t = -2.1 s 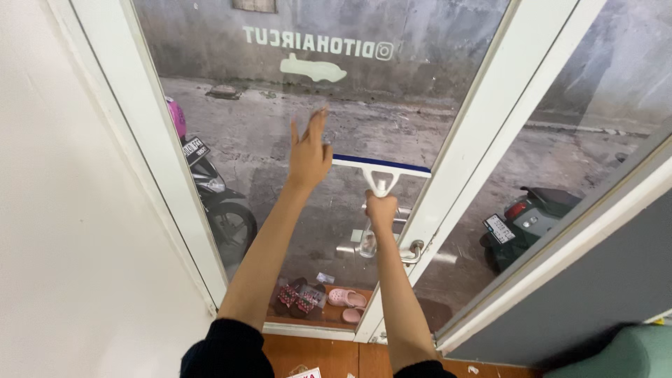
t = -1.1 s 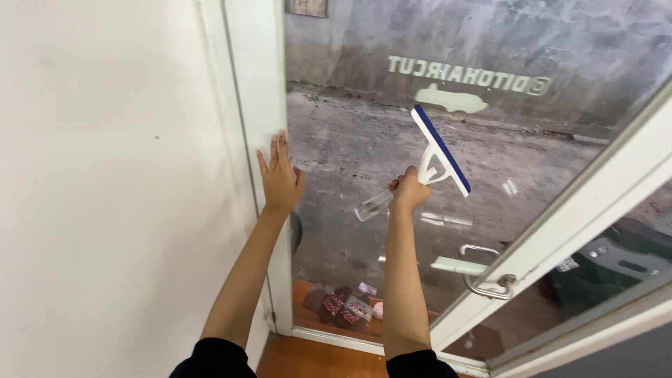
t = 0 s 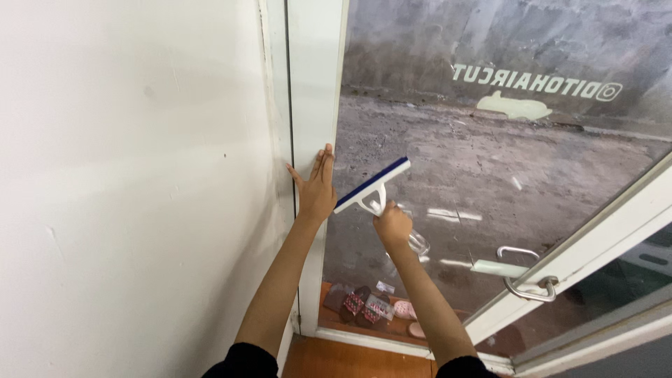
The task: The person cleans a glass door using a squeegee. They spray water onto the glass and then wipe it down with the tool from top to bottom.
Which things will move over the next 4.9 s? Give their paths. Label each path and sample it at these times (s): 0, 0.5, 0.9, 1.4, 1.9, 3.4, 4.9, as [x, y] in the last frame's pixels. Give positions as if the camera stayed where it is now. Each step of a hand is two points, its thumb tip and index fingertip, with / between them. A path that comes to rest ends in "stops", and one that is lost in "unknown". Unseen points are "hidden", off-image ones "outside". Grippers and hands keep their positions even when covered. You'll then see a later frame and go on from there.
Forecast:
white spray squeegee with blue blade: [377, 205] [357, 182] [406, 179] [473, 182] [516, 197] [536, 211] [518, 227]
left hand: [325, 183]/[331, 153] [325, 182]/[331, 152] [337, 186]/[331, 149] [395, 192]/[386, 164] [438, 210]/[435, 183] [460, 235]/[461, 206] [380, 222]/[367, 192]
right hand: [379, 214]/[389, 209] [368, 188]/[369, 185] [416, 187]/[422, 177] [481, 189]/[491, 186] [518, 206]/[529, 202] [528, 218]/[531, 218] [497, 219]/[502, 225]

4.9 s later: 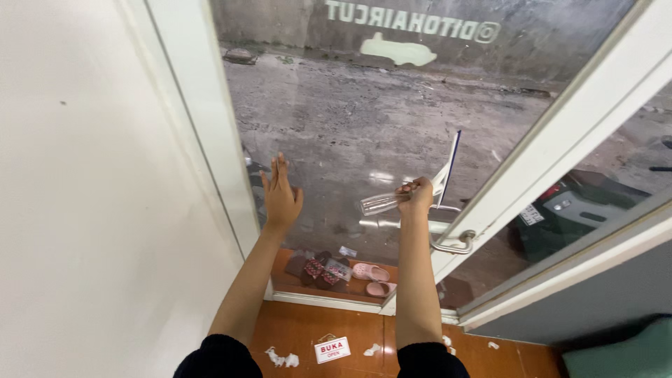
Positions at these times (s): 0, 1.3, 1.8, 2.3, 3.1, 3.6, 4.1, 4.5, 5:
white spray squeegee with blue blade: [434, 187] [370, 182] [318, 188] [321, 199] [304, 187] [373, 197] [447, 199] [467, 224] [423, 266]
left hand: [297, 187]/[278, 158] [250, 186]/[243, 152] [246, 188]/[241, 152] [246, 188]/[242, 151] [246, 186]/[243, 151] [271, 185]/[256, 157] [338, 203]/[330, 177] [375, 223]/[364, 196] [368, 272]/[359, 255]
right hand: [417, 180]/[420, 185] [354, 178]/[356, 182] [305, 187]/[305, 192] [320, 205]/[328, 206] [315, 191]/[315, 187] [385, 202]/[387, 193] [463, 205]/[463, 196] [463, 237]/[476, 227] [432, 261]/[415, 277]

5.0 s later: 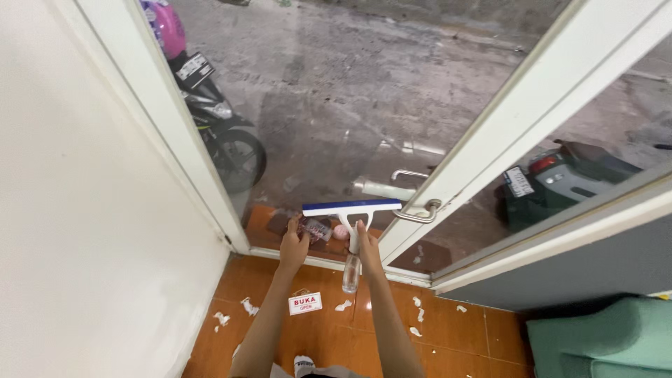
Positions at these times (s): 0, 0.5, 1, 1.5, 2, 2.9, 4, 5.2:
white spray squeegee with blue blade: [355, 228] [333, 244] [289, 254] [342, 283] [375, 312] [387, 282] [266, 246] [333, 260]
left hand: [305, 231]/[299, 213] [264, 260]/[268, 250] [206, 259]/[213, 251] [226, 255]/[233, 250] [251, 250]/[260, 246] [298, 263]/[303, 257] [216, 268]/[222, 263] [274, 268]/[280, 266]
right hand: [361, 224]/[347, 237] [336, 239]/[327, 253] [288, 248]/[282, 263] [345, 276]/[334, 285] [384, 308]/[365, 308] [391, 275]/[382, 287] [260, 245]/[268, 255] [332, 258]/[335, 254]

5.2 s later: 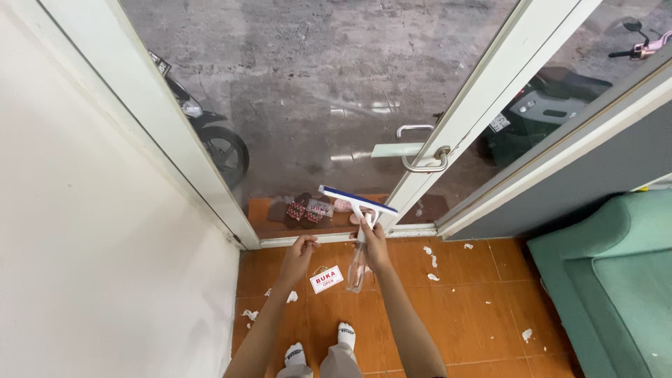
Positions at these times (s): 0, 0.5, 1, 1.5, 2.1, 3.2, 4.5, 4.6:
white spray squeegee with blue blade: [364, 222] [389, 140] [375, 144] [356, 170] [367, 155] [378, 169] [283, 173] [275, 167]
left hand: [311, 243]/[316, 240] [314, 201]/[318, 198] [309, 200]/[313, 195] [301, 203]/[305, 199] [303, 196]/[304, 190] [283, 193]/[278, 181] [234, 194]/[223, 175] [234, 194]/[222, 175]
right hand: [364, 220]/[363, 217] [376, 140]/[384, 137] [364, 144]/[371, 145] [346, 171]/[351, 172] [355, 154]/[360, 154] [380, 161]/[371, 169] [273, 174]/[278, 177] [263, 169]/[270, 170]

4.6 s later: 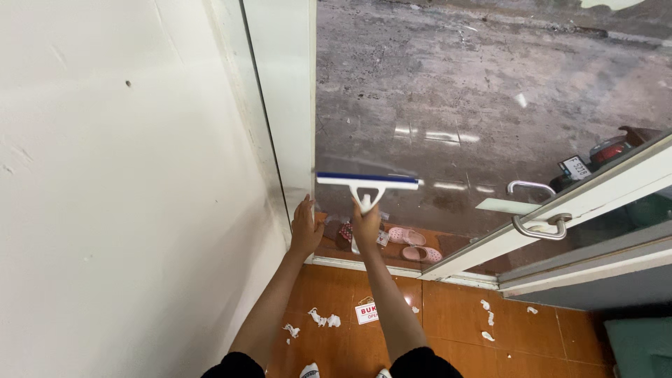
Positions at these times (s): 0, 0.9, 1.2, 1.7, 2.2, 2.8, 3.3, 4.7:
white spray squeegee with blue blade: [366, 201] [366, 193] [363, 202] [338, 195] [323, 185] [366, 187] [439, 207] [438, 236]
left hand: [321, 221]/[313, 200] [326, 219]/[313, 202] [324, 221]/[311, 205] [318, 219]/[307, 203] [314, 212]/[303, 196] [341, 210]/[334, 192] [396, 221]/[395, 201] [381, 250]/[376, 236]
right hand: [355, 201]/[361, 202] [358, 199]/[373, 199] [361, 210]/[371, 204] [338, 207]/[344, 196] [321, 193]/[327, 181] [362, 193]/[379, 189] [434, 215]/[452, 212] [438, 236]/[427, 242]

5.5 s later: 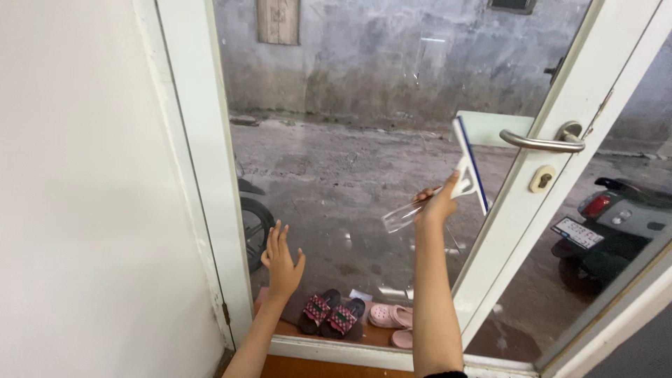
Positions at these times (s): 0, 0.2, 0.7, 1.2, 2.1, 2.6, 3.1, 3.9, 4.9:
white spray squeegee with blue blade: [458, 185] [410, 183] [361, 215] [335, 204] [294, 203] [297, 235] [257, 224] [415, 244] [459, 201]
left hand: [299, 252]/[285, 227] [286, 251]/[270, 227] [269, 235]/[244, 211] [256, 243]/[243, 213] [250, 246]/[242, 213] [243, 251]/[244, 213] [238, 251]/[239, 215] [259, 247]/[244, 218] [344, 262]/[334, 226]
right hand: [460, 174]/[439, 190] [402, 177]/[391, 188] [353, 209]/[347, 222] [323, 201]/[323, 208] [281, 206]/[291, 211] [292, 243]/[312, 243] [264, 230]/[270, 227] [403, 254]/[427, 250] [443, 200]/[458, 204]

